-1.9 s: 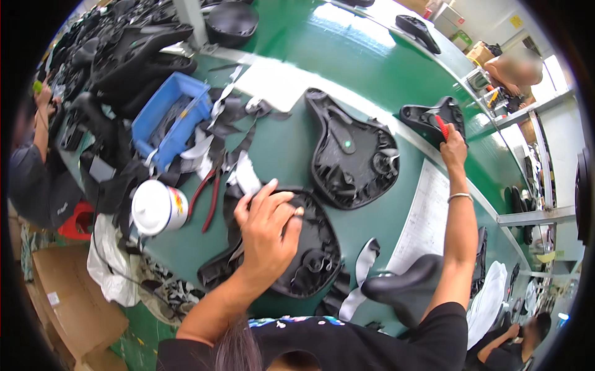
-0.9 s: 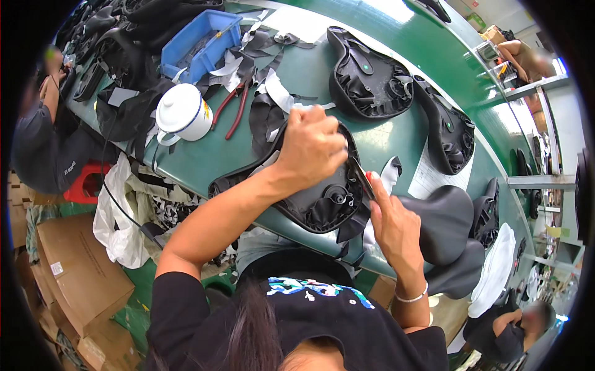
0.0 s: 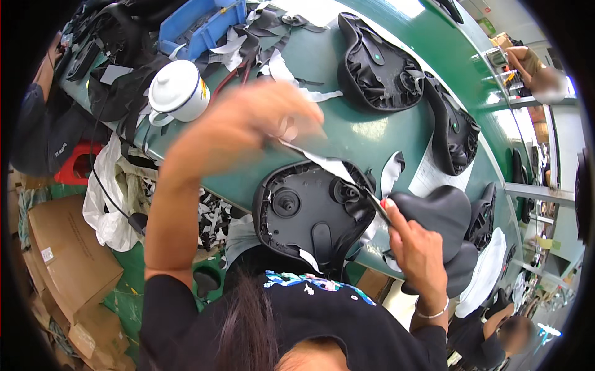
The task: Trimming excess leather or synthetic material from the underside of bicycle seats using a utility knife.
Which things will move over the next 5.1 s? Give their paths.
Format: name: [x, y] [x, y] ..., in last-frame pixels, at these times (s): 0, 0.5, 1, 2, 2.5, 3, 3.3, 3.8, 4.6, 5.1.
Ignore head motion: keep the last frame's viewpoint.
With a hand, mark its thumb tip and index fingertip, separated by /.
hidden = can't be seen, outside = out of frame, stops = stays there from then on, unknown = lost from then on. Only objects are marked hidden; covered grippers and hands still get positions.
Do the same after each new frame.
red utility knife: [382, 210] [373, 244] [465, 183] [393, 174] [394, 198] [379, 185] [368, 198] [381, 175] [385, 170] [380, 206]
black bicycle seat: [311, 213] [321, 216] [326, 65] outside stops
black bicycle seat: [379, 69] [379, 69] [379, 69] [316, 152] [295, 175] [293, 190] [299, 193] [315, 174] [313, 156] [311, 221]
black and white leather strip: [321, 162] [314, 140] [248, 138] hidden hidden hidden hidden hidden hidden hidden
black and white leather strip: hidden hidden hidden [362, 189] [348, 188] [350, 190] [347, 174] [352, 132] [310, 117] [285, 152]
left hand: [285, 119]/[270, 134] [258, 48]/[264, 84] [283, 62]/[285, 74] [338, 109]/[325, 100] [279, 140]/[273, 122] [343, 189]/[344, 165] [351, 172]/[341, 174] [342, 131]/[341, 123] [253, 71]/[298, 80] [224, 114]/[258, 120]
right hand: [393, 234]/[388, 203] [368, 265]/[380, 240] [441, 175]/[453, 163] [396, 197]/[390, 166] [371, 217]/[390, 190] [368, 204]/[385, 171] [373, 219]/[374, 192] [376, 199]/[382, 172] [395, 193]/[387, 165] [399, 231]/[391, 203]

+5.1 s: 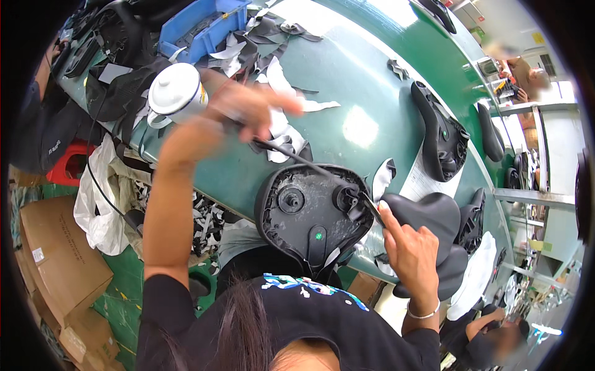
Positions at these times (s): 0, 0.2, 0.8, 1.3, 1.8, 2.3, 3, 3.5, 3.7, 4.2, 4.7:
red utility knife: [375, 210] [379, 213] [471, 206] [441, 165] [384, 190] [351, 226] [382, 175] [360, 208] [368, 200] [362, 227] [389, 175]
black bicycle seat: [313, 215] [319, 221] [327, 204] outside hidden hidden hidden hidden hidden hidden hidden
black bicycle seat: [442, 134] [442, 134] [442, 134] [422, 119] [306, 156] [296, 169] [294, 192] [305, 183] [305, 183] [304, 186] [306, 177]
black and white leather strip: [288, 154] [349, 187] [300, 146] [294, 177] hidden hidden hidden hidden hidden hidden hidden
short black leather scrap: hidden hidden hidden hidden [350, 178] [349, 175] [348, 173] [316, 92] [316, 73] [274, 78] hidden
long black and white leather strip: hidden hidden hidden hidden hidden hidden hidden hidden [344, 198] [348, 204] [353, 185]
left hand: [235, 113]/[265, 121] [361, 177]/[355, 172] [312, 141]/[304, 132] [343, 148]/[346, 143] [324, 109]/[317, 104] [292, 118]/[284, 114] [336, 182]/[340, 150] [326, 107]/[328, 129] [336, 87]/[336, 114] [318, 134]/[297, 145] [328, 133]/[313, 130]
right hand: [392, 234]/[386, 207] [388, 233]/[384, 208] [460, 201]/[466, 195] [432, 163]/[432, 163] [388, 206]/[394, 185] [348, 243]/[359, 216] [365, 189]/[383, 161] [363, 224]/[370, 195] [371, 215]/[376, 187] [361, 243]/[370, 214] [366, 189]/[380, 164]

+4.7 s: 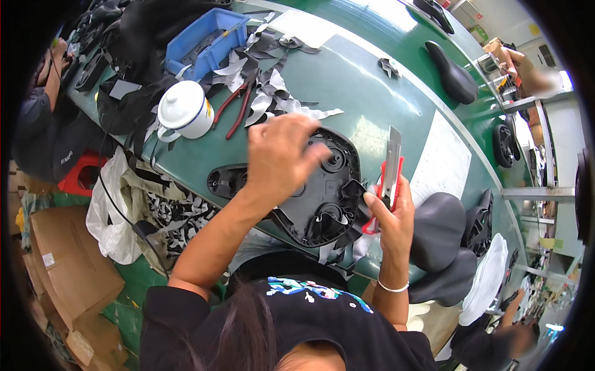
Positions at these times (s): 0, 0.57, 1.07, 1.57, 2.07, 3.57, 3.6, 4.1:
red utility knife: [389, 181] [369, 226] [376, 214] [376, 239] [471, 181] [390, 190] [386, 196] [384, 197]
black bicycle seat: [305, 188] [304, 184] [305, 211] [316, 207] [344, 107] [344, 12] stops
black bicycle seat: [454, 76] [454, 76] [454, 76] [454, 76] [454, 76] [323, 162] [322, 162] [291, 198]
long black and white leather strip: [353, 193] [331, 149] [282, 158] [341, 161] [285, 61] [316, 80] stops
black and white leather strip: hidden hidden hidden hidden hidden [361, 186] [360, 186] [342, 197]
left hand: [323, 143]/[309, 141] [332, 133]/[324, 133] [213, 92]/[223, 128] [329, 78]/[317, 114] [301, 85]/[297, 89] [329, 123]/[327, 111] [328, 125]/[326, 113] [276, 149]/[274, 135]
right hand: [366, 196]/[379, 170] [374, 241]/[374, 210] [389, 230]/[376, 202] [375, 258]/[380, 228] [451, 180]/[459, 171] [391, 206]/[379, 178] [387, 215]/[378, 185] [366, 215]/[386, 185]

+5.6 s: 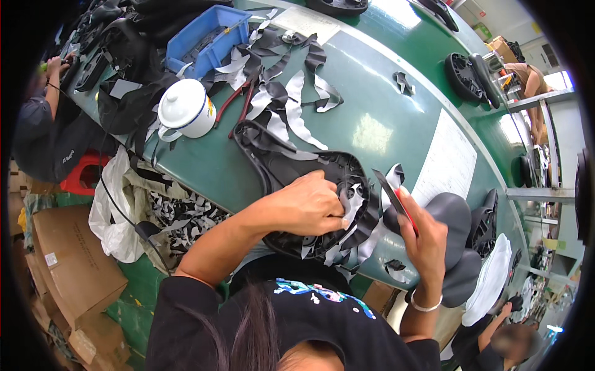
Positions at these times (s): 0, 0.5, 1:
red utility knife: [397, 202] [379, 207] [373, 202]
black bicycle seat: [302, 190] [301, 202] [304, 199]
black and white leather strip: [351, 204] [349, 143] [352, 167]
left hand: [343, 224]/[320, 220] [375, 173]/[364, 185] [341, 165]/[339, 154]
right hand: [396, 219]/[393, 192] [379, 224]/[382, 193] [380, 221]/[378, 192]

